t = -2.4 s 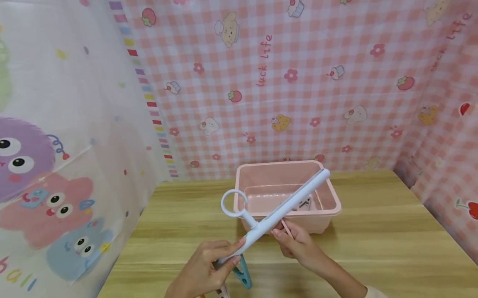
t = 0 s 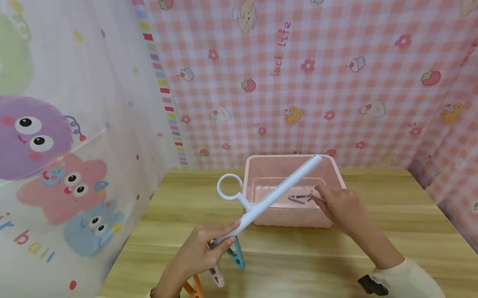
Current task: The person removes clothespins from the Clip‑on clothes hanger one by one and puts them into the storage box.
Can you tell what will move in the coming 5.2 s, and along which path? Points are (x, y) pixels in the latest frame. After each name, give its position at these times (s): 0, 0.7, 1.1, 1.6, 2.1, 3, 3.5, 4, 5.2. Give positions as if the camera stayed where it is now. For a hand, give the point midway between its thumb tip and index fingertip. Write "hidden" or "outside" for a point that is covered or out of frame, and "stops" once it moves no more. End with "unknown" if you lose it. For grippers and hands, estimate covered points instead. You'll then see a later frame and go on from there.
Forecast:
light blue clip-on hanger: (260, 208) (259, 209) (261, 209) (261, 212) (273, 221) (281, 240) (293, 239) (332, 219) (348, 229)
pink clothespin: (317, 198) (317, 170) (292, 193) stops
orange clothespin: (194, 288) (190, 289) (192, 286) (189, 288) (194, 288) (195, 291) (206, 287) (237, 230) (246, 224)
pale pinkish-white clothespin: (217, 276) (215, 279) (217, 277) (214, 279) (218, 280) (222, 289) (232, 283) (262, 230) (280, 237)
left hand: (238, 229) (235, 230) (237, 229) (236, 231) (244, 236) (253, 248) (261, 239) (229, 197) (261, 220)
right hand: (309, 194) (310, 172) (310, 158) (319, 143) (284, 204) (286, 237) (297, 235) (339, 221) (359, 233)

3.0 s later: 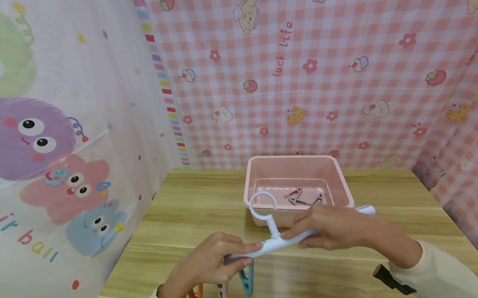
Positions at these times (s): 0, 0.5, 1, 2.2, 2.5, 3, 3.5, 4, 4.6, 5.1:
light blue clip-on hanger: (282, 242) (294, 241) (334, 221) (351, 231) (349, 227) (351, 226) (352, 228) (353, 229) (351, 226) (351, 225)
orange clothespin: (196, 292) (207, 289) (238, 232) (247, 225) (250, 219) (244, 217) (251, 223) (251, 222) (251, 215) (251, 214)
pale pinkish-white clothespin: (223, 291) (233, 285) (264, 231) (281, 239) (278, 233) (278, 231) (278, 233) (279, 235) (279, 229) (280, 228)
left hand: (254, 250) (262, 241) (231, 198) (263, 221) (255, 219) (258, 216) (255, 217) (256, 221) (258, 217) (259, 215)
right hand: (287, 239) (299, 237) (342, 223) (362, 235) (358, 231) stops

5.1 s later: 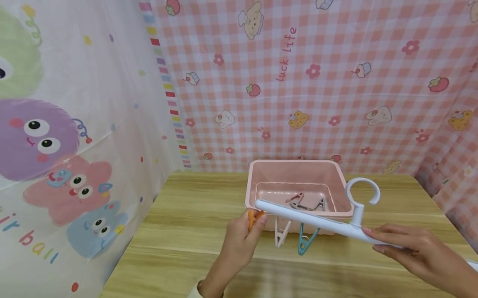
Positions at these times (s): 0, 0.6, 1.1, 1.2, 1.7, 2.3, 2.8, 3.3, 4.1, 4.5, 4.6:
light blue clip-on hanger: (354, 231) (354, 234) (351, 237) (352, 238) (353, 239) (352, 235) (356, 233) (382, 226) (389, 230) stops
orange clothespin: (253, 218) (250, 224) (250, 224) (251, 225) (252, 222) (258, 216) (263, 214) (263, 195) (279, 158) stops
pale pinkish-white clothespin: (282, 233) (279, 236) (276, 238) (276, 238) (277, 236) (278, 230) (286, 234) (310, 218) (315, 220) stops
left hand: (261, 219) (258, 220) (255, 219) (255, 219) (260, 219) (260, 212) (261, 208) (262, 195) (277, 165) stops
right hand: (363, 236) (362, 237) (359, 243) (359, 243) (361, 245) (360, 241) (363, 240) (389, 235) (398, 238) stops

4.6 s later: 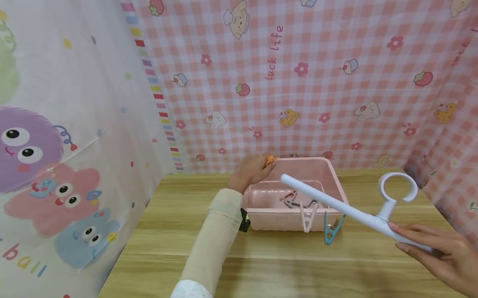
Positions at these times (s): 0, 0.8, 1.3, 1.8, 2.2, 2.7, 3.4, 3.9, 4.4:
light blue clip-on hanger: (379, 224) (377, 224) (378, 224) (381, 223) (377, 225) (374, 223) (371, 225) (365, 227) (357, 230)
orange clothespin: (270, 160) (284, 207) stops
pale pinkish-white clothespin: (308, 218) (306, 217) (308, 217) (309, 216) (307, 216) (305, 215) (303, 217) (300, 221) (296, 225)
left hand: (270, 164) (273, 163) (271, 156) (269, 157) (269, 166) (273, 177) (275, 189) (289, 202) (301, 216)
right hand: (388, 232) (386, 232) (387, 231) (389, 231) (386, 231) (380, 231) (378, 232) (372, 234) (362, 237)

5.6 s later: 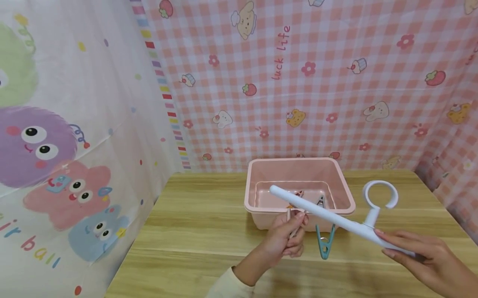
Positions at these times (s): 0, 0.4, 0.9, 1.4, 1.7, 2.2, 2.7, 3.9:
pale pinkish-white clothespin: (295, 220) (291, 214) (291, 212) (289, 213) (289, 212) (290, 219) stops

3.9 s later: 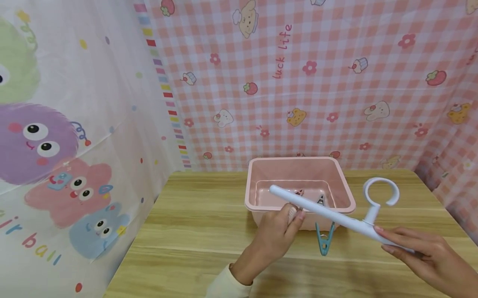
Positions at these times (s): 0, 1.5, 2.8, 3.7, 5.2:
light blue clip-on hanger: (367, 229) (368, 232) (366, 230) (365, 227) (385, 230)
pale pinkish-white clothespin: (292, 214) (290, 216) (288, 213) (297, 214) (282, 154)
left hand: (295, 215) (299, 219) (297, 217) (296, 207) (279, 158)
right hand: (373, 234) (377, 238) (374, 236) (371, 233) (393, 239)

